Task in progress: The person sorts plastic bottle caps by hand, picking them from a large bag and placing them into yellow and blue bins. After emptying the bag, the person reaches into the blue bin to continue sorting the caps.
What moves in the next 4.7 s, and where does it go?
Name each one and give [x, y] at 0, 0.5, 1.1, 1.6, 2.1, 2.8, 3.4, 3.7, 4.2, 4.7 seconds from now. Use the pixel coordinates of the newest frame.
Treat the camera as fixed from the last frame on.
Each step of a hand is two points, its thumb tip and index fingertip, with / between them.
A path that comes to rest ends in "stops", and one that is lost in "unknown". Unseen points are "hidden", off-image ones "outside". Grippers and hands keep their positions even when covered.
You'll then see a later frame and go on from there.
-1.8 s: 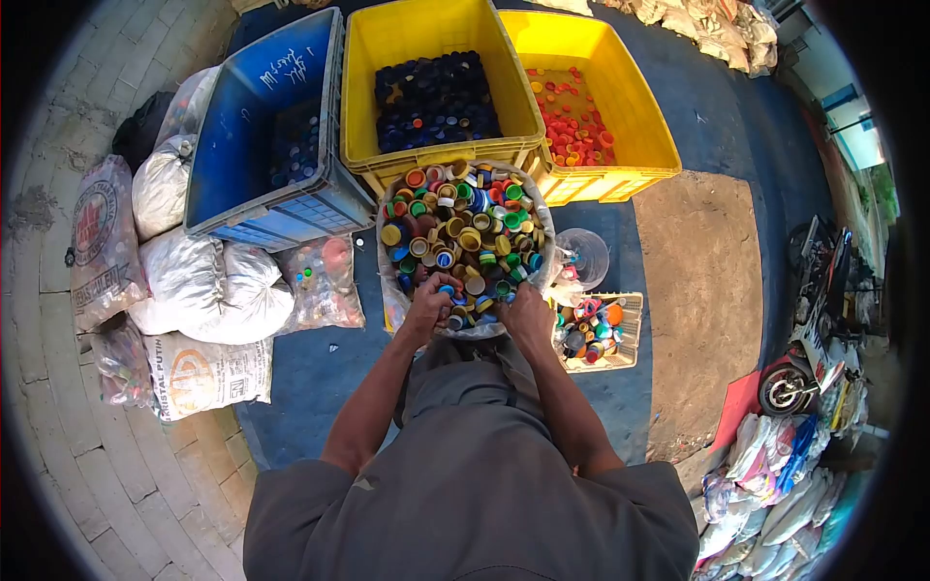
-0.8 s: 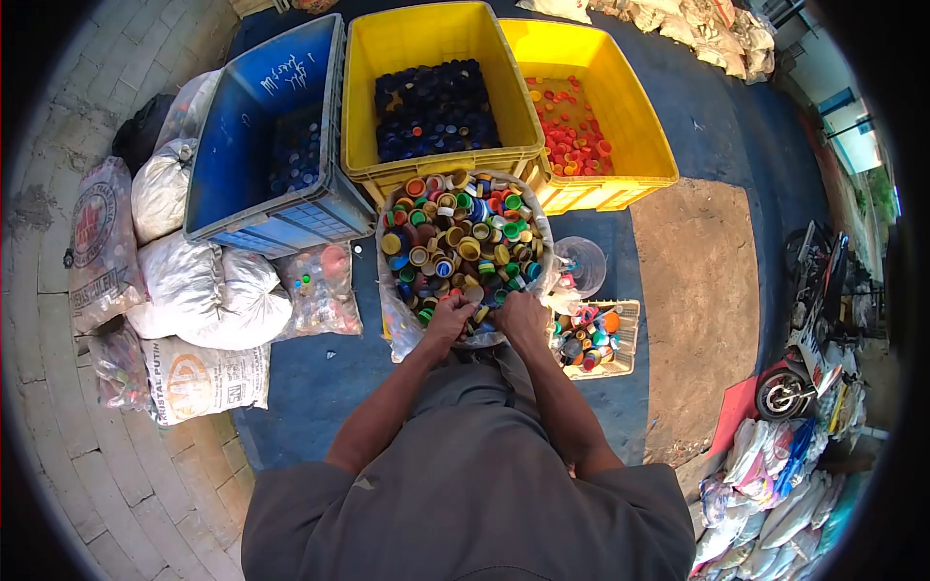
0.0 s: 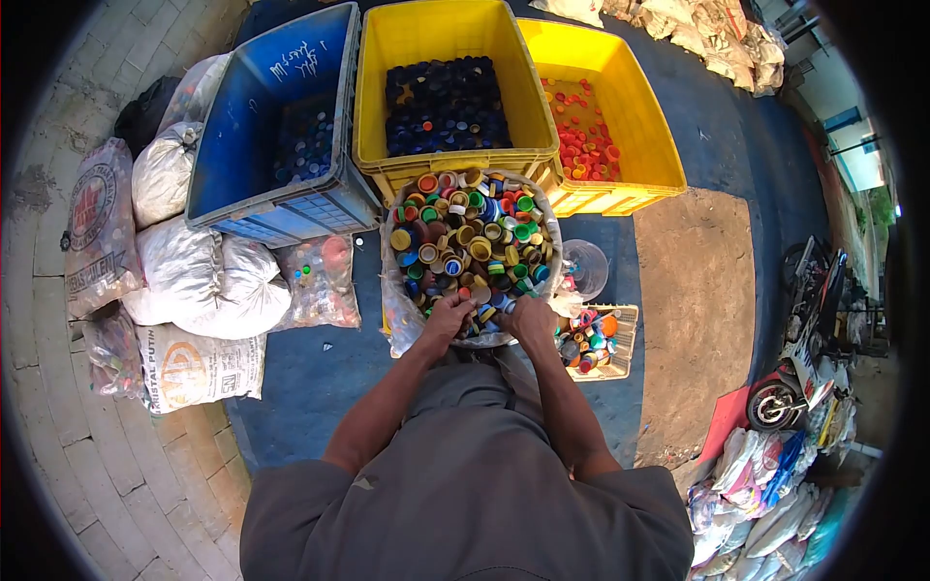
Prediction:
translucent white cap: hidden hidden hidden hidden [484, 275] [478, 261] [495, 266] [569, 290] [637, 348] hidden
handful of blue caps: hidden hidden hidden hidden hidden hidden [480, 292] [546, 308] [605, 349] [599, 328]
handful of blue caps: hidden hidden hidden hidden hidden hidden [556, 300] [589, 325] [634, 369] [646, 375]
left hand: [474, 299]/[478, 306] [473, 297]/[476, 305] [463, 305]/[467, 310] [468, 302]/[471, 308] [474, 258]/[478, 278] [471, 241]/[477, 262] [479, 254]/[503, 269] [560, 281]/[569, 293] [626, 334]/[619, 344] [603, 320]/[609, 321]
right hand: [501, 317]/[522, 316] [508, 309]/[523, 307] [512, 309]/[526, 305] [511, 315]/[526, 314] [483, 287]/[490, 267] [488, 261]/[491, 255] [571, 282]/[562, 276] [573, 308]/[581, 291] [635, 353]/[640, 352] [661, 368]/[658, 360]

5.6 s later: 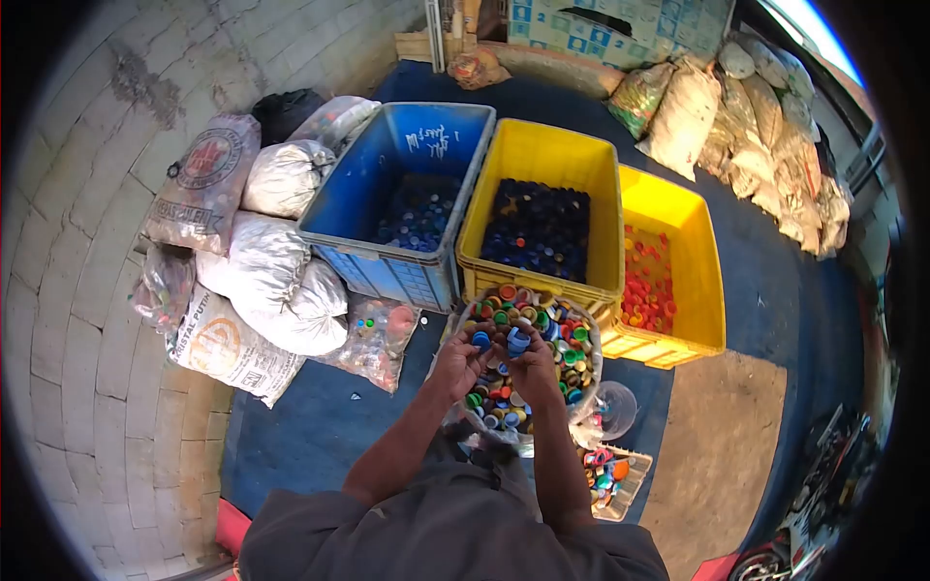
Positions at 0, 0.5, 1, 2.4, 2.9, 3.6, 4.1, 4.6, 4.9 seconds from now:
handful of blue caps: [480, 340] [407, 215] hidden hidden hidden hidden hidden hidden hidden
handful of blue caps: [517, 341] [420, 212] hidden hidden hidden hidden hidden hidden hidden
handful of light blue caps: hidden hidden hidden [469, 381] hidden hidden hidden [476, 401] [471, 376]
handful of light blue caps: hidden hidden hidden hidden hidden [531, 423] [523, 412] [513, 423] [511, 417]
left hand: [477, 350]/[485, 325] [405, 224]/[407, 222] [474, 331]/[477, 335] [482, 368]/[484, 368] [473, 411]/[483, 401] [482, 416]/[477, 402] [465, 415]/[471, 409] [476, 399]/[478, 393] [468, 366]/[473, 374]
right hand: [514, 361]/[515, 320] [422, 220]/[429, 218] [470, 396]/[476, 387] [524, 428]/[528, 422] [497, 422]/[505, 416] [541, 410]/[541, 404] [535, 413]/[530, 402] [523, 406]/[515, 398] [485, 410]/[493, 402]

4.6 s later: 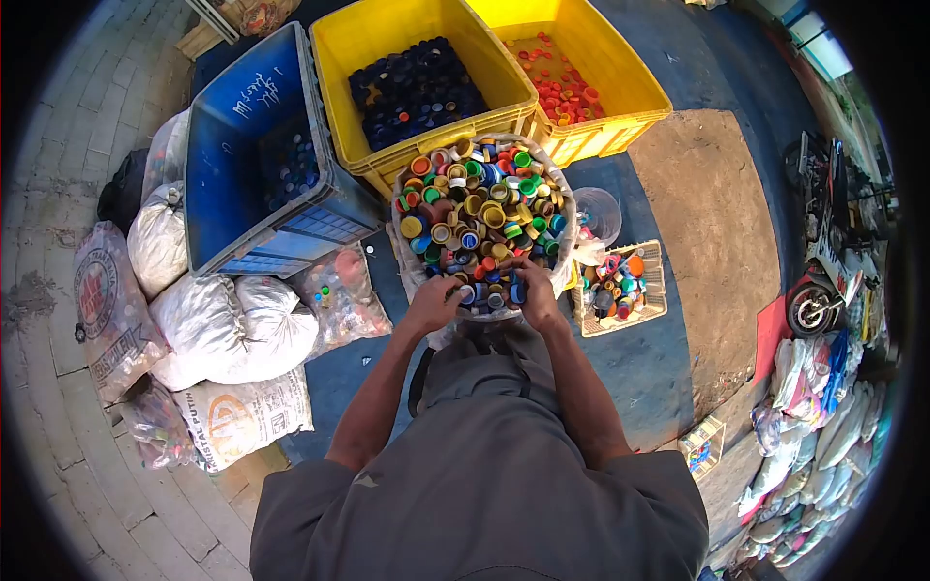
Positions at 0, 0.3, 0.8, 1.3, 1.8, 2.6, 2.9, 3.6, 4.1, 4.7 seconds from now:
handful of light blue caps: [465, 293] [442, 274] [446, 277] [445, 269] [357, 256] hidden hidden hidden hidden hidden
handful of light blue caps: [517, 292] [511, 286] [502, 276] [516, 274] [396, 244] hidden hidden hidden hidden hidden
blue plastic scoop: hidden hidden hidden hidden hidden hidden hidden hidden [484, 245] [452, 235]
left hand: [464, 292]/[462, 284] [432, 266]/[443, 270] [443, 256]/[458, 256] [437, 250]/[453, 243] [349, 249]/[353, 235] [254, 188]/[269, 174] [374, 244]/[381, 248] [428, 246]/[424, 236] [454, 243]/[457, 244] [417, 245]/[424, 246]
right hand: [516, 267]/[502, 265] [481, 296]/[482, 283] [493, 280]/[496, 269] [525, 269]/[512, 250] [416, 238]/[393, 217] [315, 200]/[320, 180] [449, 263]/[448, 256] [519, 272]/[519, 263] [510, 263]/[521, 225] [484, 246]/[486, 236]

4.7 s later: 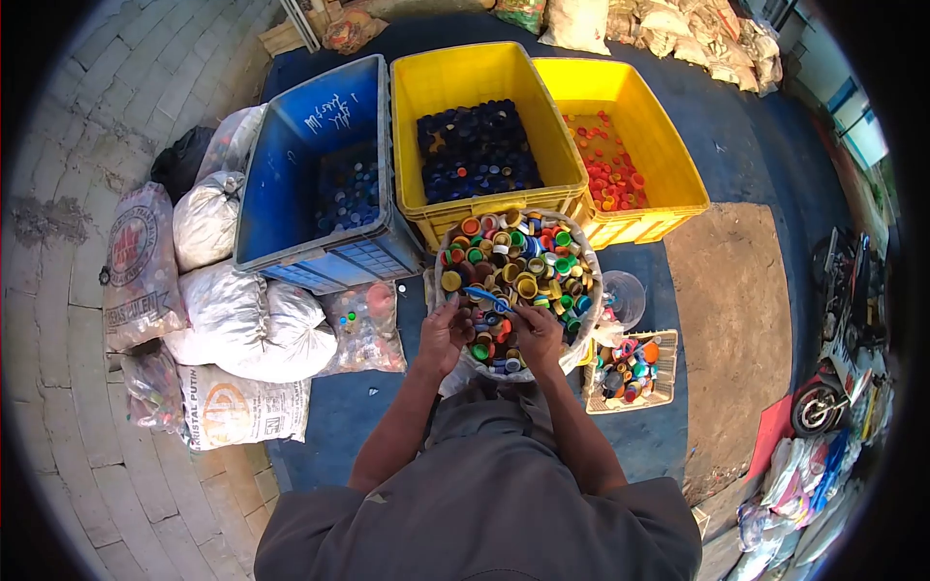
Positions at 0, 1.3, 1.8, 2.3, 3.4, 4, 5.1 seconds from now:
large blue and white lid: hidden hidden hidden hidden hidden [519, 258] [532, 297]
left hand: [455, 300]/[461, 302] [461, 287]/[449, 264] [491, 322]/[477, 298] [472, 301]/[453, 289] [520, 250]/[546, 239] [507, 276]/[519, 247] [516, 286]/[524, 284]
right hand: [514, 313]/[518, 305] [645, 374]/[643, 372] [602, 326]/[615, 317] [564, 287]/[584, 279] [516, 317]/[528, 296] [523, 307]/[536, 287] [534, 308]/[547, 285]

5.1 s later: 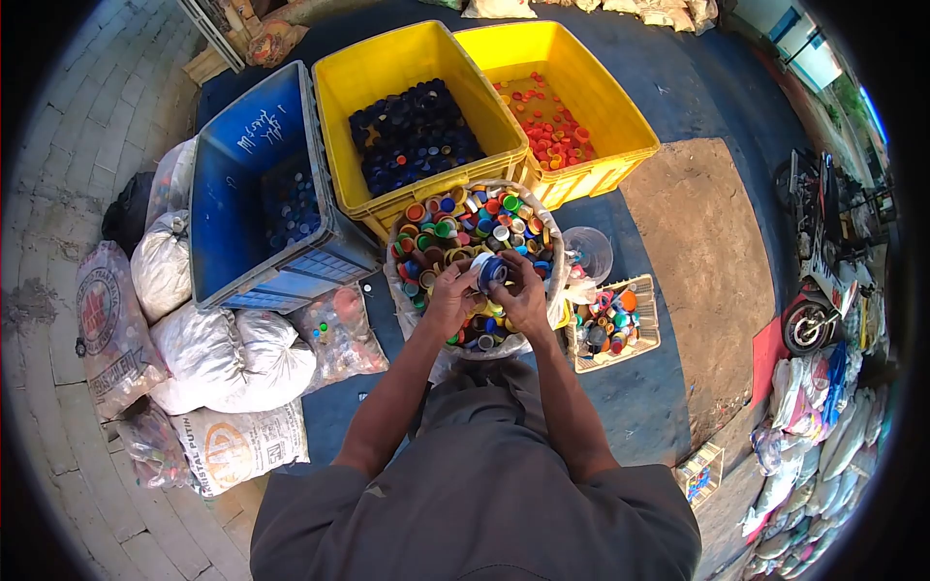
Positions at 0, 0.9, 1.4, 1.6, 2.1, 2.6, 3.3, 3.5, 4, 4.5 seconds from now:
large blue and white lid: [490, 272] [636, 341] hidden hidden hidden hidden hidden hidden hidden hidden
left hand: [471, 264]/[479, 261] [577, 307]/[582, 307] [585, 331]/[585, 331] [579, 328]/[579, 328] [451, 287]/[447, 280] [475, 291]/[475, 273] [486, 277]/[479, 272] [457, 273]/[450, 268] [394, 263]/[386, 251] [405, 259]/[397, 238]
right hand: [493, 283]/[503, 256] [641, 343]/[638, 342] [652, 361]/[649, 358] [606, 370]/[607, 369] [587, 283]/[594, 272] [512, 270]/[511, 256] [505, 265]/[506, 249] [509, 262]/[513, 251] [524, 270]/[529, 266] [534, 269]/[536, 259]

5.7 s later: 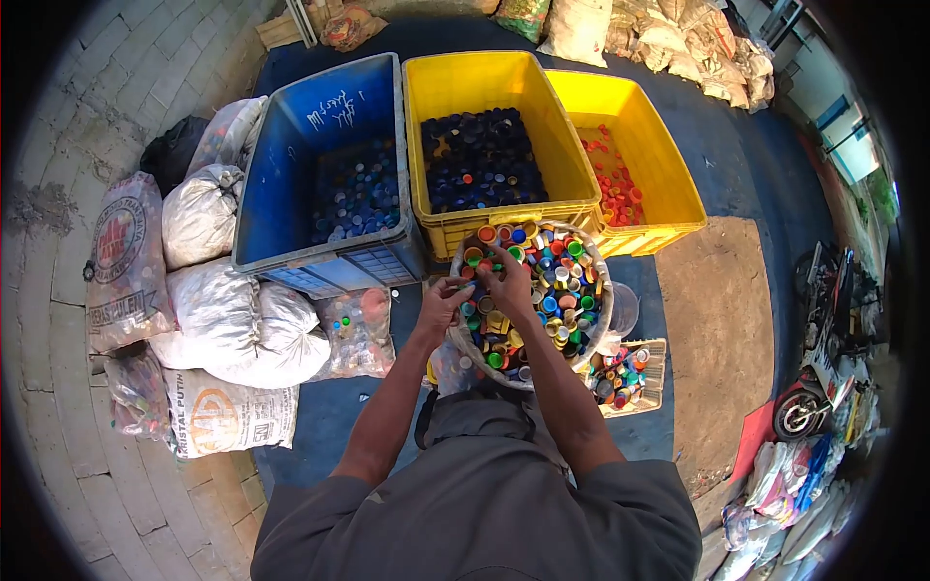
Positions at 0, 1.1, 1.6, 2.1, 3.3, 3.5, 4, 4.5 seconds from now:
handful of red caps: hidden hidden hidden hidden hidden hidden [551, 326] [566, 347]
left hand: [471, 290]/[466, 284] [506, 335]/[505, 323] [509, 371]/[503, 356] [507, 355]/[503, 346] [481, 340]/[491, 336] [471, 336]/[482, 337] [474, 308]/[473, 311] [474, 302]/[471, 306]
right hand: [483, 267]/[492, 245] [532, 346]/[539, 344] [530, 347]/[536, 331] [540, 324]/[544, 320] [526, 336]/[535, 332] [526, 331]/[533, 331] [557, 325]/[552, 333] [577, 337]/[567, 334]

